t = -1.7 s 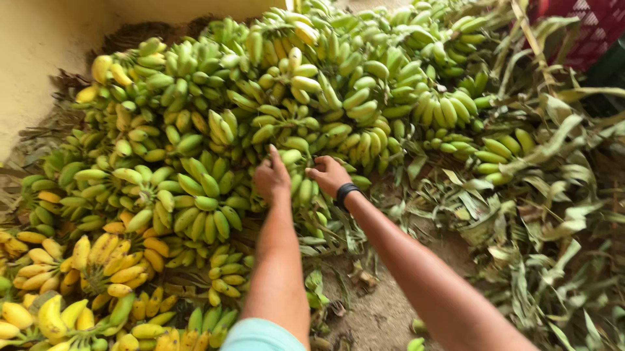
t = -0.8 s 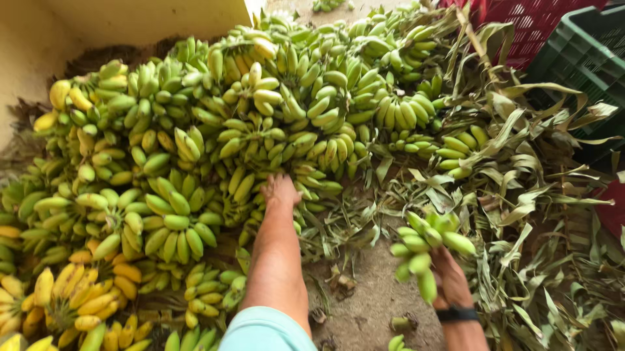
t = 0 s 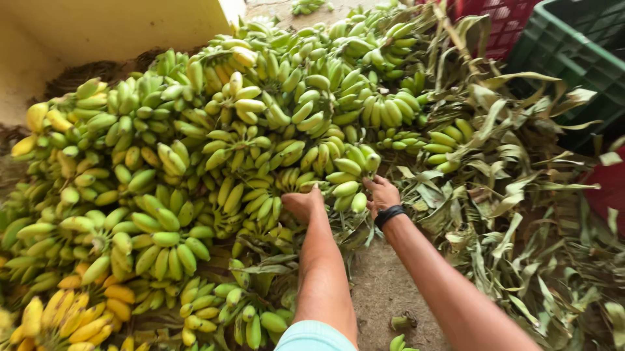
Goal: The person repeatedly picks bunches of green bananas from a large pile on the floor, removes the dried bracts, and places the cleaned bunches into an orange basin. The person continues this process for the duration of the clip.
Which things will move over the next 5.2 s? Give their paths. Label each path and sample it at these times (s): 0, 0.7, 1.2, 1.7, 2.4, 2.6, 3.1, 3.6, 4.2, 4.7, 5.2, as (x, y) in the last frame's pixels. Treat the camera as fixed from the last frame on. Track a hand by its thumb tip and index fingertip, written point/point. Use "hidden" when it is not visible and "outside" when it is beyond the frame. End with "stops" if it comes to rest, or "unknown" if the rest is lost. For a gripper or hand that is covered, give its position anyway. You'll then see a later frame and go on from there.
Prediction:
green banana bunch: (353, 177) (555, 296) outside outside outside stops
pale green banana bunch: (298, 182) (327, 176) (403, 139) outside outside outside outside outside outside outside outside
left hand: (317, 184)/(289, 195) (347, 185)/(324, 185) (404, 153)/(394, 141) outside outside outside outside outside outside outside outside
right hand: (365, 178)/(362, 175) (609, 301)/(558, 265) outside outside outside outside outside outside outside outside outside

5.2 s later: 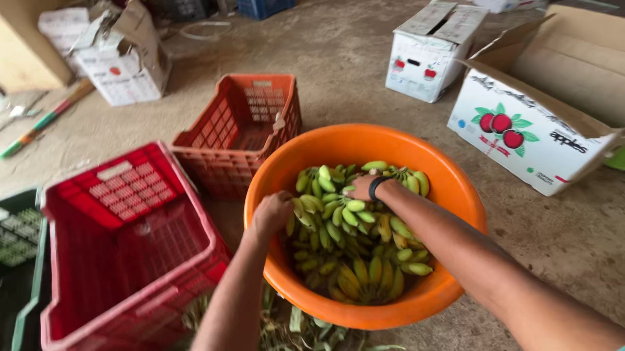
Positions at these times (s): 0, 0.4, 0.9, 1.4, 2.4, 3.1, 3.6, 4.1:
pale green banana bunch: (305, 212) (305, 212) (306, 199) (306, 204) (301, 204) (298, 212) stops
yellow-green banana bunch: (369, 280) (369, 280) (346, 269) (350, 273) (355, 271) (383, 265) (374, 272) (371, 269)
left hand: (294, 204)/(299, 199) (289, 218)/(292, 197) (300, 207)/(297, 187) (301, 210)/(290, 192) (289, 215)/(288, 192) (356, 282)/(357, 237) (355, 253)/(356, 223) (350, 272)/(340, 249)
right hand: (349, 194)/(357, 182) (363, 188)/(370, 184) (349, 292)/(338, 286) (379, 304)/(340, 291) (364, 261)/(360, 256) (377, 249)/(372, 241) (366, 251)/(365, 249) (360, 246)/(358, 245)

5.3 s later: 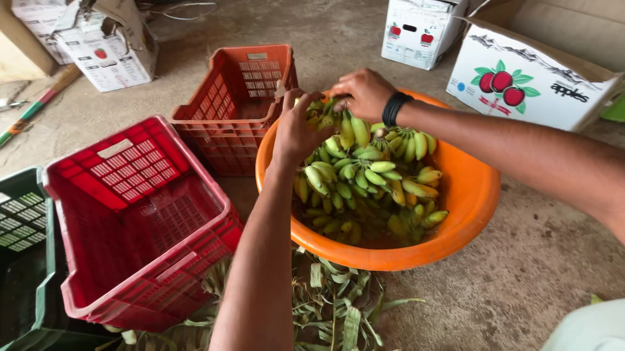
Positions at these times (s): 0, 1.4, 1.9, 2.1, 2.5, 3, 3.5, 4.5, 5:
yellow-green banana bunch: (339, 122) (121, 179) outside outside (16, 285) hidden hidden hidden hidden
green banana bunch: (369, 173) (369, 173) (369, 173) (369, 173) (369, 173) (369, 173) (361, 168) (380, 206) (376, 219)
left hand: (333, 130)/(320, 96) (93, 170)/(78, 168) outside outside outside (32, 201)/(41, 205) (345, 174)/(342, 158) (354, 197)/(361, 186) (357, 212)/(360, 211)
right hand: (338, 108)/(332, 97) (99, 156)/(79, 151) outside outside (118, 195)/(111, 192) (361, 120)/(364, 117) (355, 160)/(355, 153) (393, 201)/(392, 194) (382, 224)/(374, 214)

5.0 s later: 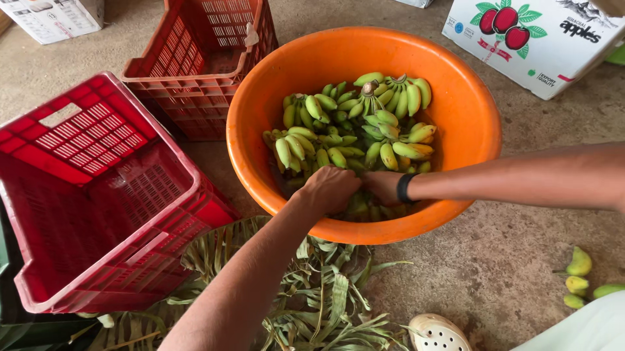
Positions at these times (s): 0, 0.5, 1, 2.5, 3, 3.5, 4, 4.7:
green banana bunch: (363, 203) (372, 197) (345, 135) (111, 152) outside (14, 278) outside outside
left hand: (343, 196)/(346, 195) (344, 176)/(344, 176) (301, 139)/(301, 136) (66, 193)/(15, 170) outside outside outside (232, 169)/(237, 153)
right hand: (371, 204)/(362, 193) (376, 195)/(357, 185) (354, 112)/(334, 101) (87, 141)/(65, 128) outside outside (43, 222)/(20, 227) (285, 138)/(287, 131)

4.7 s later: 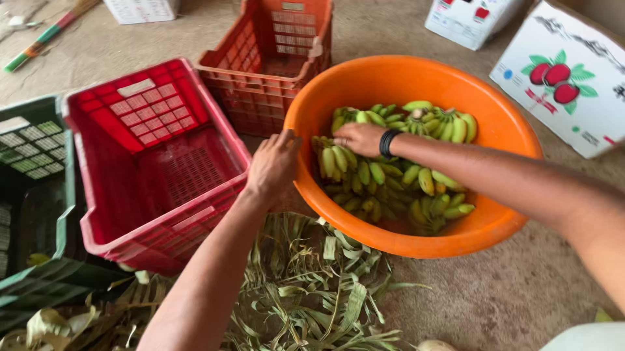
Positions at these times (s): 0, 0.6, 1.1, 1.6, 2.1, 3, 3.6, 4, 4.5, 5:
yellow-green banana bunch: (430, 178) (430, 178) (430, 178) (433, 190) (421, 183) (424, 150) (371, 129) (303, 121) (54, 179) outside
left hand: (291, 159)/(298, 145) (294, 163)/(301, 143) (419, 168)/(435, 155) (415, 207)/(411, 175) (404, 184)/(402, 161) (424, 146)/(408, 129) (363, 123)/(343, 106) (288, 114)/(276, 99) (42, 171)/(21, 164) outside
right hand: (336, 141)/(336, 135) (412, 174)/(414, 173) (440, 208)/(425, 205) (438, 189)/(421, 179) (426, 203)/(410, 153) (428, 150)/(415, 123) (371, 118)/(353, 102) (302, 111)/(288, 94) (162, 146)/(157, 119) (217, 175)/(210, 163)

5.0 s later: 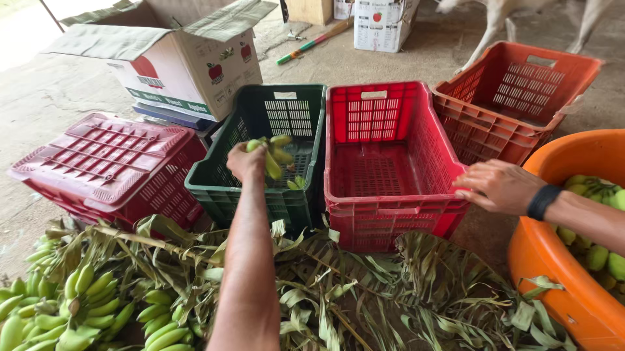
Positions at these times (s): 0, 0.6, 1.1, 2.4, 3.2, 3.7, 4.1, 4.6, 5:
yellow-green banana bunch: (272, 154) (294, 191) (294, 191) hidden hidden hidden hidden hidden hidden
left hand: (263, 146)/(250, 145) (322, 130)/(323, 129) outside outside outside outside outside outside outside/(596, 174)
right hand: (464, 197)/(457, 185) (432, 183)/(429, 177) outside outside outside outside outside outside outside

